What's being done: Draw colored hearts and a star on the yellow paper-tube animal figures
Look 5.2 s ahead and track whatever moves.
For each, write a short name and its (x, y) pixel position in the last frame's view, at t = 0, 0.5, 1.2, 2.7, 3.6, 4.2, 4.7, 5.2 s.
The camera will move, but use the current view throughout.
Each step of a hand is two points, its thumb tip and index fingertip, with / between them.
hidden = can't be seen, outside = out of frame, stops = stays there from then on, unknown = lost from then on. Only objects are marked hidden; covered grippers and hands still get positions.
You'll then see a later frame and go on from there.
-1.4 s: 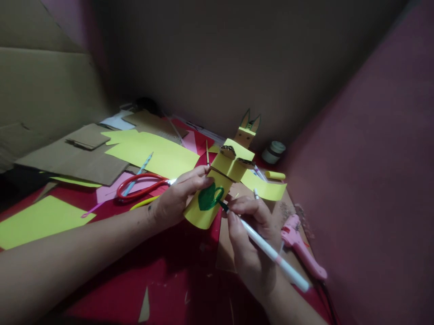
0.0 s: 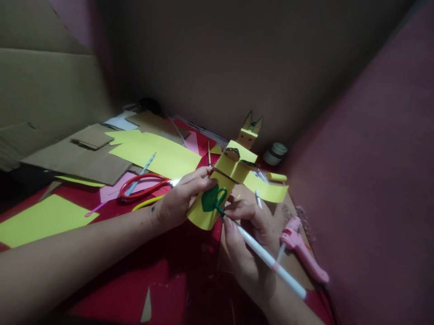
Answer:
white marker with green tip: (262, 253) (266, 250) (268, 249) (270, 246) (268, 248) (271, 251) stops
right hand: (229, 220)/(230, 222) (231, 215)/(234, 220) (236, 215)/(237, 219) (239, 212)/(241, 211) (238, 215)/(239, 214) stops

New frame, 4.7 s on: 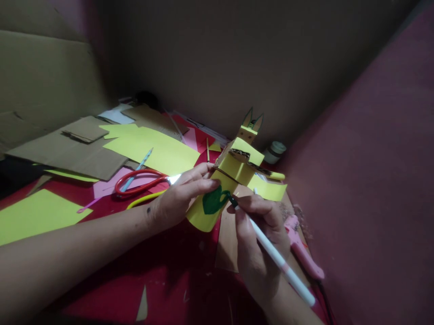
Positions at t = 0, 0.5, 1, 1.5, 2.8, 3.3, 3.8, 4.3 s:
right hand: (240, 212)/(242, 212) (240, 212)/(242, 213) (237, 213)/(238, 215) (235, 216)/(236, 215) (235, 218)/(238, 220) (236, 214)/(240, 215) (236, 216)/(238, 219) (237, 216)/(239, 221)

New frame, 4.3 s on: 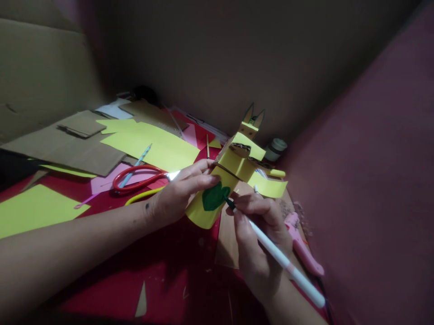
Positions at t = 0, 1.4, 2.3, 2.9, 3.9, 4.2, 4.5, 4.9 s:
white marker with green tip: (275, 252) (272, 253) (278, 260) (273, 264) (267, 252) stops
left hand: (224, 175)/(227, 172) (225, 177)/(227, 167) (226, 176)/(225, 164) (218, 161)/(223, 166) (224, 171)/(223, 158) stops
right hand: (237, 212)/(239, 217) (231, 215)/(232, 214) (235, 218)/(238, 224) (237, 220)/(235, 220) (232, 210)/(234, 205) (232, 209)/(234, 200) stops

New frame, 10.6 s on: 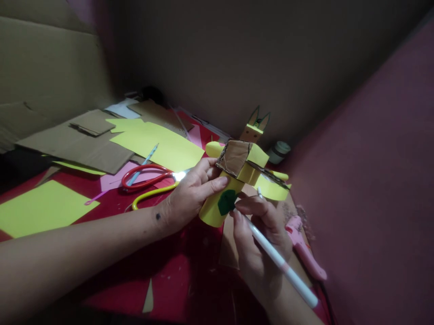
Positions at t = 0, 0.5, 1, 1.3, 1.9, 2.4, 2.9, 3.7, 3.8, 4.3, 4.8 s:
yellow paper-tube animal with green heart: (231, 181) (231, 182) (232, 182) (232, 183) (231, 182) (231, 179) (230, 182) (225, 175) stops
white marker with green tip: (275, 256) (271, 254) (269, 252) (270, 253) (279, 257) (284, 257) (281, 253) (301, 257) (298, 260) (284, 250) (280, 249)
left hand: (231, 177)/(230, 164) (233, 177)/(230, 164) (234, 178)/(230, 163) (233, 178)/(231, 164) (231, 176)/(229, 165) (229, 170)/(230, 165) (232, 173)/(235, 163) (224, 159)/(235, 160) (219, 157)/(233, 162) (226, 161)/(231, 162) (225, 160)/(228, 163)
right hand: (236, 213)/(238, 213) (235, 214)/(235, 213) (232, 213)/(230, 214) (231, 214)/(230, 216) (240, 214)/(240, 215) (246, 215)/(245, 217) (243, 212)/(247, 210) (263, 214)/(263, 210) (261, 216)/(265, 211) (252, 213)/(256, 207) (250, 212)/(256, 206)

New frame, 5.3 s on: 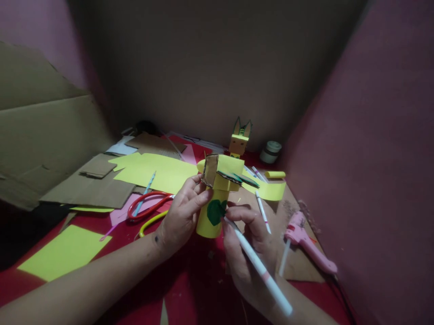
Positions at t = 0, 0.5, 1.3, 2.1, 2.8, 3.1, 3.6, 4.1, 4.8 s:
white marker with green tip: (258, 265) (259, 263) (258, 260) (257, 260) (254, 261) (252, 262) (249, 262) (250, 262) (255, 261)

